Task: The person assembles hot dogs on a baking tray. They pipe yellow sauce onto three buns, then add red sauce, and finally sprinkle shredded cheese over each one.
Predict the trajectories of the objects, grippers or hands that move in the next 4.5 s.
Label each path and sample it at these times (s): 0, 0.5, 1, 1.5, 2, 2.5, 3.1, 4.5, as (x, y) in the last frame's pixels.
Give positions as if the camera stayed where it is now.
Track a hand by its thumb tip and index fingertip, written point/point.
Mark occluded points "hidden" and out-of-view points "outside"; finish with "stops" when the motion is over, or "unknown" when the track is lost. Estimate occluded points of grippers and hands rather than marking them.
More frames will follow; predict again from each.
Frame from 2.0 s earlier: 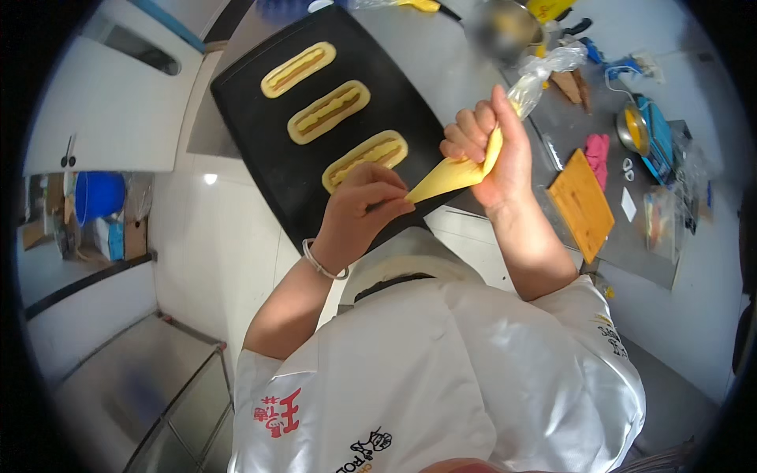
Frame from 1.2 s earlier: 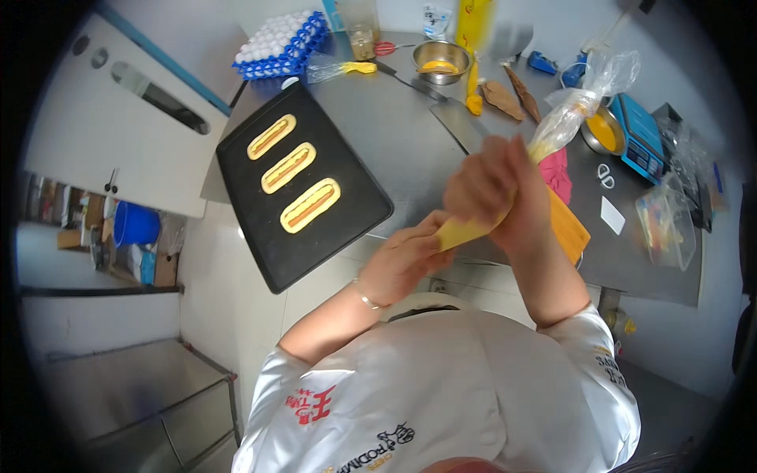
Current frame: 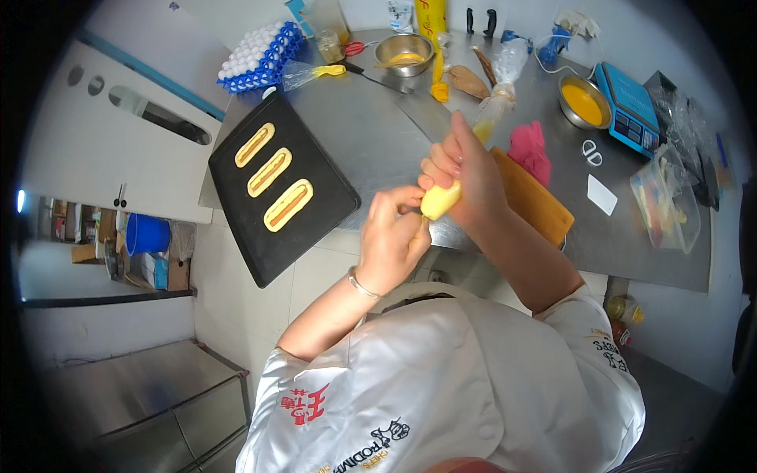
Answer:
pale yellow piping bag with knotted top: (459, 171) (468, 172) (473, 178) (478, 182) (558, 272) (563, 309) (518, 267) (386, 296)
left hand: (418, 215)/(415, 220) (427, 216)/(423, 219) (434, 224)/(430, 224) (431, 218)/(420, 221) (511, 182)/(513, 165) (525, 143)/(525, 139) (393, 300)/(387, 283) (308, 314)/(300, 315)
right hand: (453, 119)/(461, 158) (467, 114)/(474, 156) (479, 117)/(487, 163) (488, 128)/(484, 177) (568, 255)/(560, 269) (573, 293)/(564, 303) (512, 261)/(503, 254) (381, 290)/(381, 289)

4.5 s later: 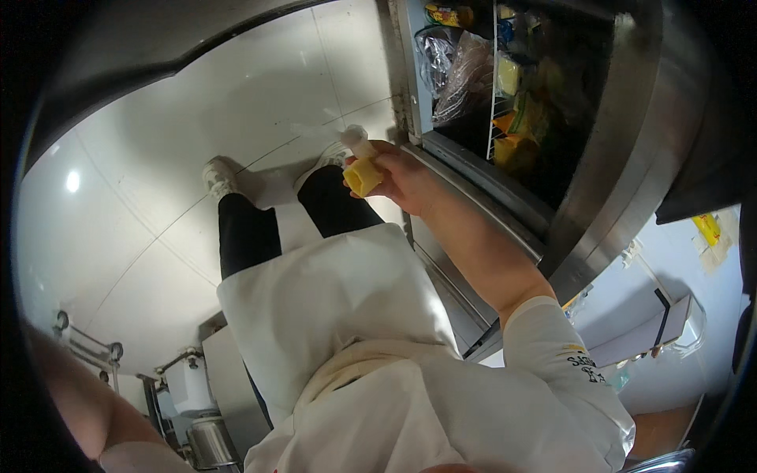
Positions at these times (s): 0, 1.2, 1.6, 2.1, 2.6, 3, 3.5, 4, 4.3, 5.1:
black baking tray with three hot dog buns: hidden hidden hidden (687, 65) (634, 15) (634, 17) (674, 34) hidden hidden hidden
stainless steel fridge door: (130, 53) (443, 134) (560, 200) hidden hidden hidden hidden hidden hidden hidden
left hand: (179, 36)/(149, 18) (317, 291)/(269, 232) unknown
right hand: (373, 154)/(358, 142) (439, 316)/(426, 294) (525, 304)/(516, 287) (562, 288)/(556, 270) (603, 203)/(614, 193) (685, 124)/(689, 123) (670, 69)/(671, 69) unknown

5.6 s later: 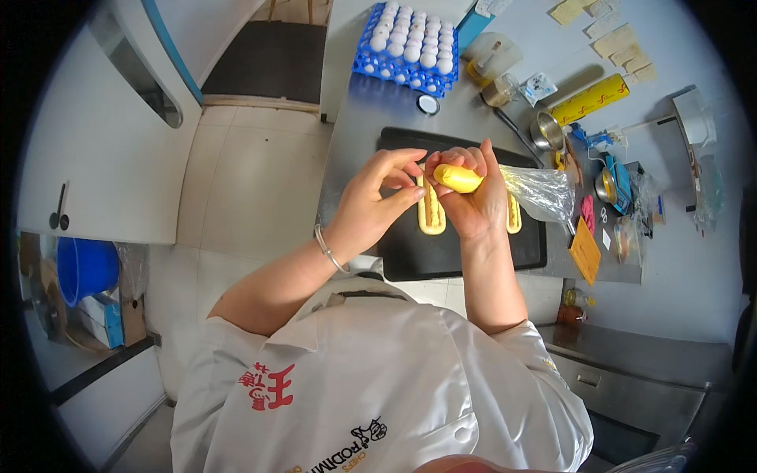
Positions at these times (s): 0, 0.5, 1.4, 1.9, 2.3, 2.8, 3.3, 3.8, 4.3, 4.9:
yellow sauce piping bag with open clear top: (477, 180) (484, 200) (526, 252) (511, 222) (486, 176) (462, 166) (460, 167) (458, 166) (459, 166) (476, 176)
left hand: (418, 192)/(420, 160) (432, 191)/(432, 183) (457, 213)/(459, 225) (371, 150)/(362, 146) (348, 144)/(329, 128) stops
right hand: (487, 142)/(482, 174) (496, 161)/(489, 196) (555, 243)/(510, 257) (528, 200)/(518, 217) (505, 159)/(488, 175) (476, 150)/(458, 170) (474, 151)/(456, 170) (472, 150)/(453, 169) (474, 150)/(455, 169) (492, 162)/(471, 178)

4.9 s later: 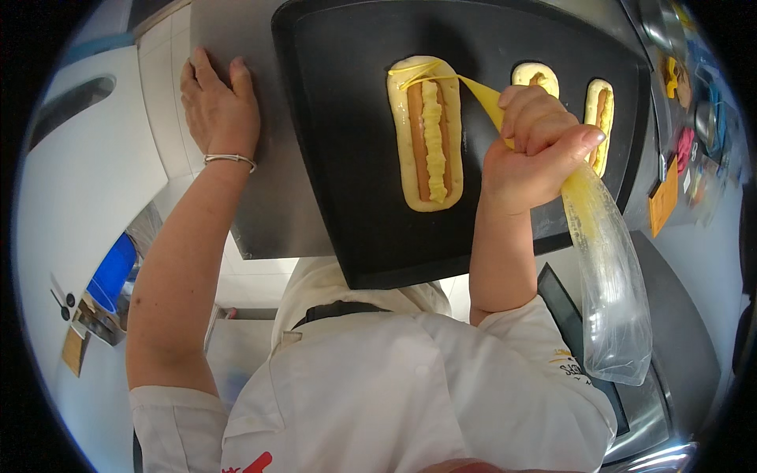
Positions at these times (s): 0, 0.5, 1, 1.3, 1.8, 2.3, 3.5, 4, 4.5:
yellow sauce piping bag with open clear top: (546, 151) (497, 222) (530, 229) (529, 245) (486, 282) (515, 280) (639, 188) (631, 139) (622, 162)
right hand: (601, 140)/(532, 150) (549, 208)/(484, 204) (568, 226)/(509, 222) (561, 248)/(500, 237) (501, 276)/(466, 269) (544, 274)/(495, 266) (681, 199)/(638, 192) (661, 131)/(614, 133) (654, 160)/(603, 161)

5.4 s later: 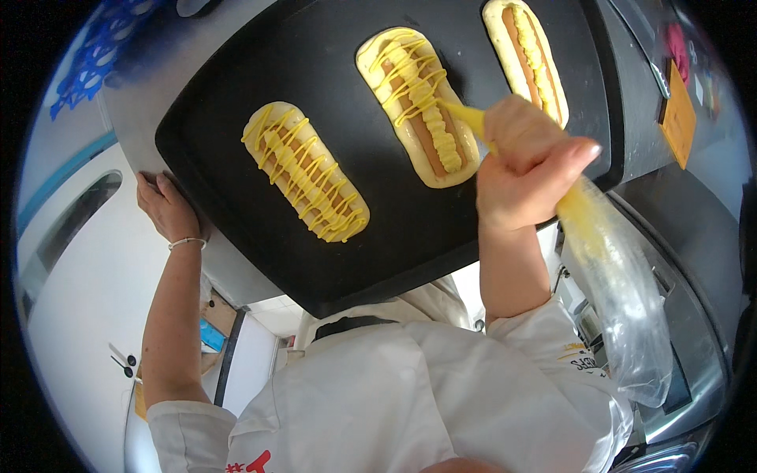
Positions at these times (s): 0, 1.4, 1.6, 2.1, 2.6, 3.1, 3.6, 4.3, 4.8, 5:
yellow sauce piping bag with open clear top: (546, 171) (547, 243) (535, 252) (603, 235) (700, 327) (655, 61) (599, 19) (625, 60) (626, 94) (628, 105)
left hand: (159, 175)/(142, 171) (158, 171)/(141, 166) (157, 169)/(140, 166) (165, 161)/(145, 159) (190, 178)/(165, 174) (180, 203)/(162, 196) (179, 211)/(161, 202) (177, 207)/(160, 194) stops
right hand: (599, 152)/(520, 168) (582, 233)/(526, 237) (569, 237)/(517, 246) (639, 224)/(610, 241) (732, 328)/(703, 338) (681, 38)/(645, 59) outside/(578, 23) (646, 37)/(600, 64) (652, 71)/(603, 94) (654, 80)/(608, 103)

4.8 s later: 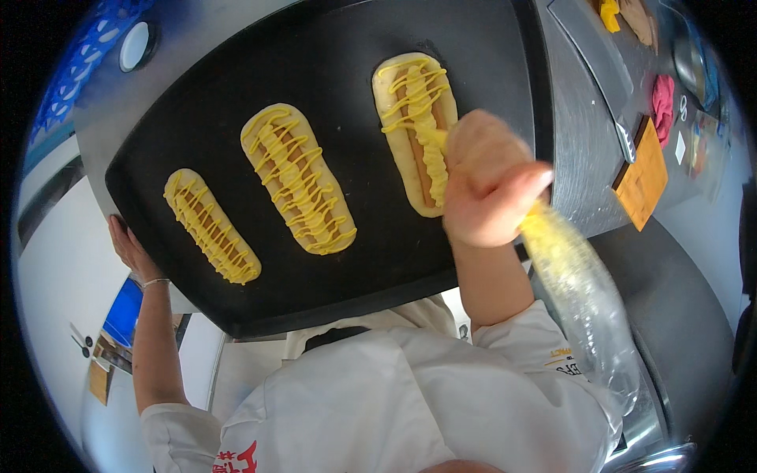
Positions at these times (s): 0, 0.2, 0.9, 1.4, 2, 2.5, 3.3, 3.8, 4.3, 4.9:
yellow sauce piping bag with open clear top: (509, 195) (514, 206) (538, 224) (499, 272) (533, 253) (532, 244) outside (532, 464) (598, 412) (653, 345)
left hand: (127, 226)/(113, 213) (127, 223)/(114, 210) (127, 220)/(116, 208) (126, 219)/(115, 206) (126, 222)/(114, 208) (126, 220)/(114, 208) outside/(384, 469) (484, 443)/(485, 437) (572, 400)/(575, 400) (641, 337)/(649, 344)
right hand: (556, 170)/(487, 186) (561, 179)/(496, 195) (580, 200)/(516, 214) (533, 258)/(482, 256) (565, 237)/(513, 243) (570, 228)/(525, 231) outside outside (621, 414)/(598, 422) (670, 329)/(655, 342)

